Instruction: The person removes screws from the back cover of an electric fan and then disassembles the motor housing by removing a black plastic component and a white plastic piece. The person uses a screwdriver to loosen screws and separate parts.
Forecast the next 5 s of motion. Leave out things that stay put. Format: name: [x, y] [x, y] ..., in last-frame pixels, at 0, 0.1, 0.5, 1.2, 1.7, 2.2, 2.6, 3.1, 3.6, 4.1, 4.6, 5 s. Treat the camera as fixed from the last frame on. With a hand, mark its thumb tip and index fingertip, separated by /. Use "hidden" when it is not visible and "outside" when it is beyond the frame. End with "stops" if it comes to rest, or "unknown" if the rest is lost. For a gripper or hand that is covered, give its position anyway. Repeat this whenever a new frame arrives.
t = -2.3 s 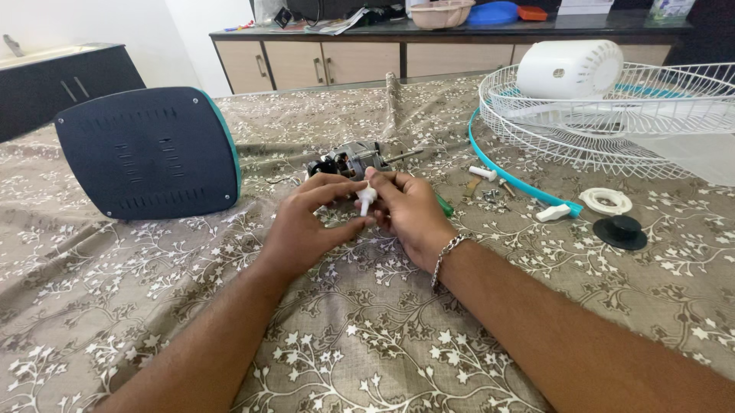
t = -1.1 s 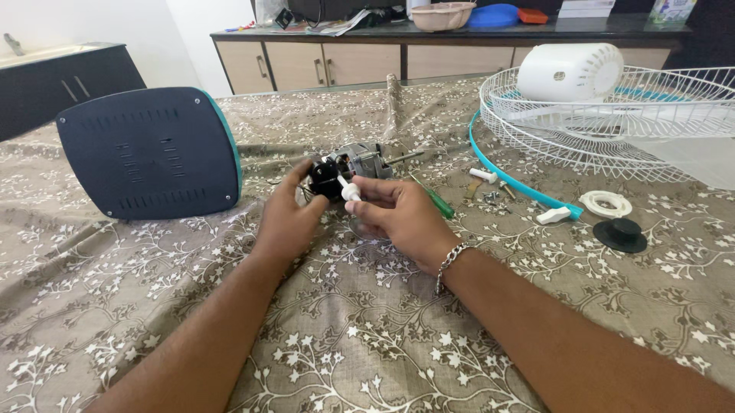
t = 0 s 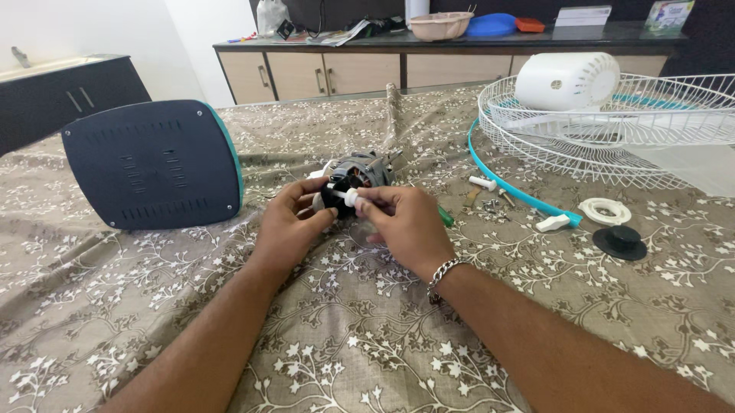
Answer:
grey metal fan motor: [357, 177] [358, 174] [360, 176] [355, 176] [361, 182] [366, 181] [367, 180] [366, 179] [379, 176] [380, 176] [389, 172] [389, 176]
black plastic gearbox cover: hidden hidden hidden hidden [409, 212] [409, 212] [404, 213] [415, 214] [403, 190] [397, 186] [387, 191] [363, 196]
left hand: [333, 215]/[327, 185] [333, 213]/[328, 181] [338, 217]/[332, 184] [348, 213]/[333, 182] [347, 191]/[323, 187] [354, 189]/[327, 186] [351, 184]/[327, 180] [359, 186]/[328, 181] [377, 185]/[349, 176] [375, 191]/[351, 183] [345, 193]/[340, 172] [356, 212]/[352, 191]
right hand: [358, 204]/[354, 194] [358, 203]/[355, 193] [353, 205]/[359, 193] [355, 201]/[363, 193] [436, 163]/[447, 169] [431, 199]/[436, 190] [417, 223]/[404, 207] [403, 236]/[401, 198] [414, 194]/[414, 184] [409, 193]/[413, 189] [402, 199]/[400, 189] [389, 214]/[383, 193]

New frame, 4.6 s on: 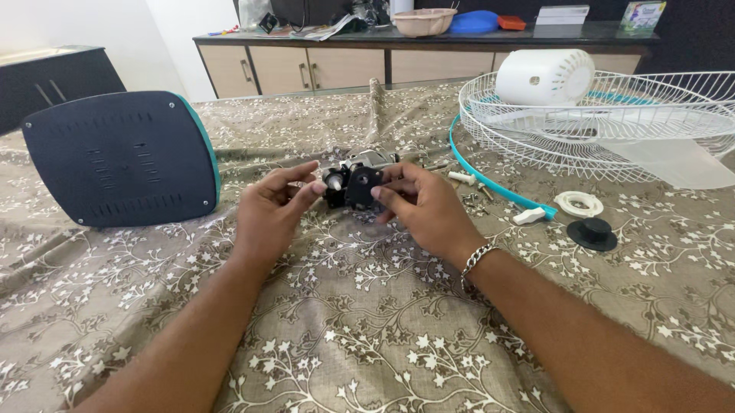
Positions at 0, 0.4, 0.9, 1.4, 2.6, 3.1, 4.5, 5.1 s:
grey metal fan motor: [365, 166] [366, 171] [368, 172] [367, 173] [368, 181] stops
black plastic gearbox cover: [363, 186] [340, 191] [341, 194] [337, 186] stops
left hand: [321, 188]/[316, 167] [332, 207]/[328, 186] [333, 207]/[331, 184] [333, 198]/[326, 165] [344, 194]/[331, 171] stops
right hand: [378, 194]/[376, 183] [365, 209]/[359, 188] [362, 220]/[364, 194] [363, 222]/[367, 202] [478, 173]/[470, 166] [489, 189]/[479, 188] [475, 197]/[470, 193] [464, 201]/[471, 194]

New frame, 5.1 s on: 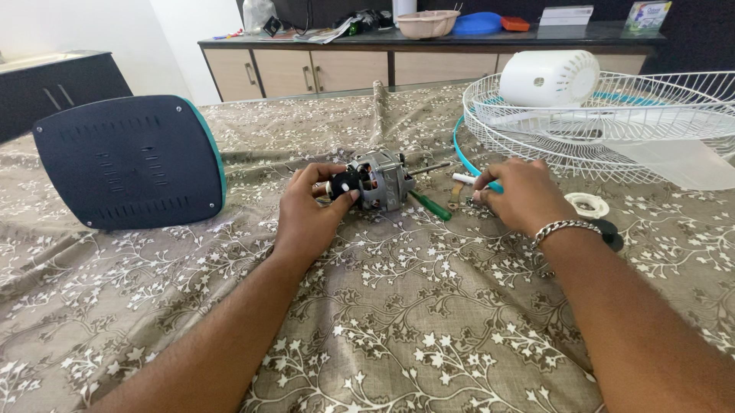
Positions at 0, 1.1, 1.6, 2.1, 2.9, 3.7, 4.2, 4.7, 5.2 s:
small metal screw: hidden hidden hidden hidden hidden hidden hidden [466, 199] [424, 172]
right hand: [473, 202]/[480, 195] [412, 159]/[411, 173] [461, 158]/[464, 155] [472, 191]/[476, 187] [482, 187]/[486, 184] [474, 201]/[476, 196] [472, 206]/[471, 203] [471, 204]/[471, 201] [432, 174]/[431, 171]

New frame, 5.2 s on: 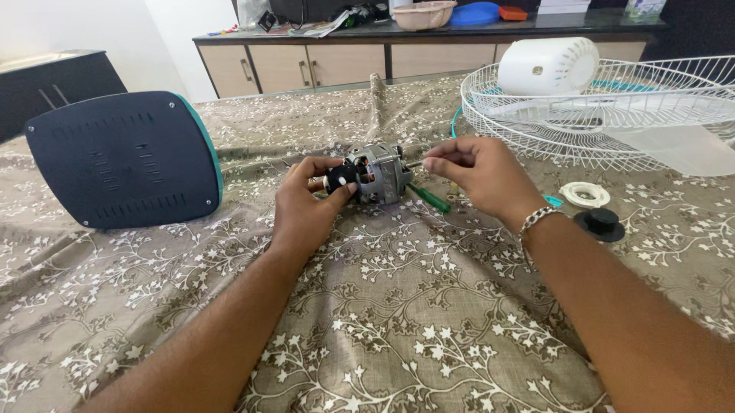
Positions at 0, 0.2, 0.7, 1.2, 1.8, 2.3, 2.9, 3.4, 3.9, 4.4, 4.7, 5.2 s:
grey metal fan motor: [374, 174] [374, 175] [357, 174] [358, 173] [368, 168] [371, 171] [366, 175] [365, 169] [365, 166] stops
green screwdriver: [430, 198] [430, 198] [430, 198] [430, 198] [430, 198] [413, 189] [403, 159] [379, 188] [381, 184] [382, 179] stops
small metal screw: [419, 164] [383, 167] [351, 171] [349, 167] hidden hidden hidden hidden hidden hidden hidden hidden
right hand: [428, 166]/[426, 163] [394, 176]/[391, 170] [355, 176]/[355, 173] [355, 170]/[370, 166] [430, 144]/[444, 153] [421, 201]/[431, 197] [379, 163]/[392, 155] [361, 191]/[382, 183] [363, 188]/[382, 181] [364, 183]/[383, 177] [362, 189]/[383, 175] [365, 189]/[387, 172]

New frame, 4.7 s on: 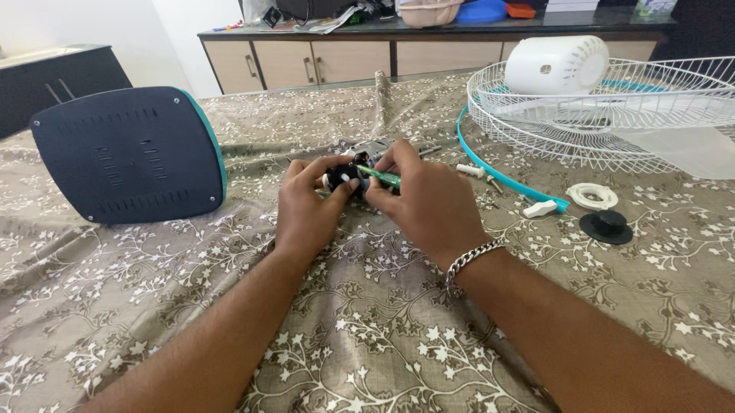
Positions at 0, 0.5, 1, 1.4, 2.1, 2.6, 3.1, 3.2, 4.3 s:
right hand: [368, 187]/[389, 173] [370, 187]/[393, 169] [374, 175]/[390, 150] [372, 185]/[392, 174] [375, 176]/[396, 167] [366, 177]/[391, 173] [375, 170]/[395, 177] [374, 169]/[396, 174] [370, 176]/[392, 180]

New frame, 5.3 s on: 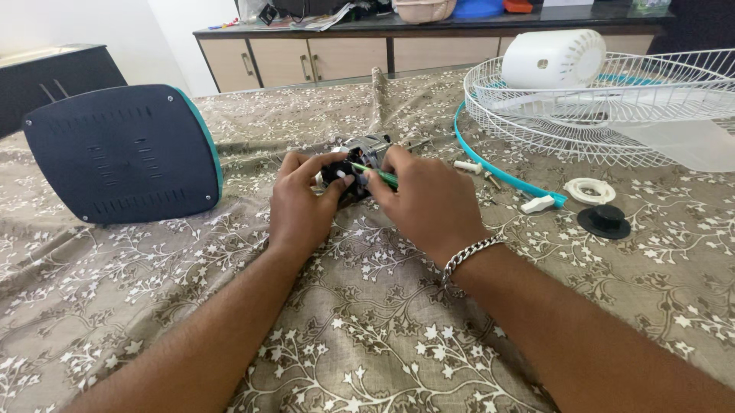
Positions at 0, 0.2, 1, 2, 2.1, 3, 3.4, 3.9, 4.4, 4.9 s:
green screwdriver: [385, 177] [385, 176] [381, 174] [381, 173] [383, 172] [360, 170] [390, 163] [485, 138] [507, 138] [493, 174]
left hand: [348, 182]/[342, 157] [349, 182]/[343, 155] [350, 183]/[343, 158] [349, 183]/[342, 159] [350, 183]/[342, 158] [347, 184]/[341, 160] [339, 179]/[333, 156] [339, 178]/[338, 151] [339, 180]/[329, 147] [339, 180]/[329, 148]
right hand: [369, 176]/[392, 182] [367, 172]/[391, 176] [371, 182]/[396, 178] [367, 167]/[381, 175] [370, 163]/[386, 175] [371, 170]/[378, 195] [399, 164]/[389, 178] [467, 151]/[476, 153] [483, 147]/[504, 146] [477, 203]/[486, 194]

